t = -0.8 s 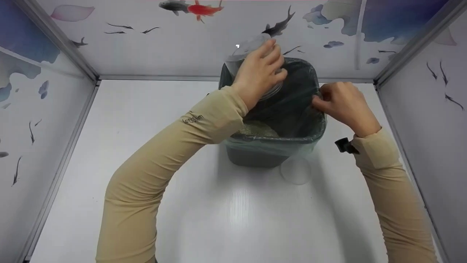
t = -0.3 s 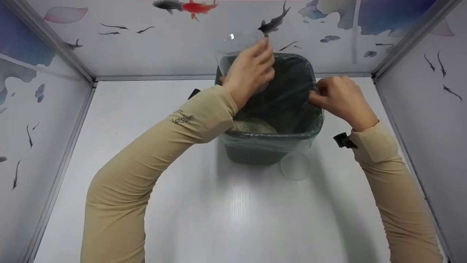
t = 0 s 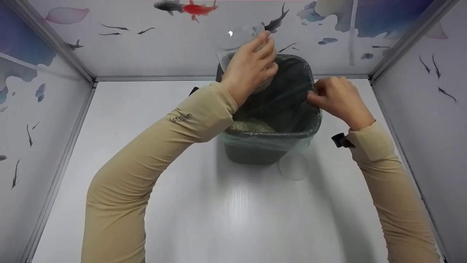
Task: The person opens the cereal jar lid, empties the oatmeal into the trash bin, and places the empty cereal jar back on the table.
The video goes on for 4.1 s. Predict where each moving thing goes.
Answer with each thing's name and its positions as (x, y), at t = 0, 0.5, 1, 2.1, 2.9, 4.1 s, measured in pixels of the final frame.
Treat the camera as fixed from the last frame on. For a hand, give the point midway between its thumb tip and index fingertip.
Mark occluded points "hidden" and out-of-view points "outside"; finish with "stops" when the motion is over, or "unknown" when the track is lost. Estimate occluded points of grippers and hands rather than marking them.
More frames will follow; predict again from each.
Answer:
clear plastic cereal jar: (245, 59) (239, 60) (216, 61) (167, 105) (181, 148) (236, 181)
left hand: (264, 72) (257, 64) (231, 60) (176, 104) (187, 149) (233, 180)
right hand: (319, 98) (314, 92) (323, 100) (329, 134) (329, 141) (325, 148)

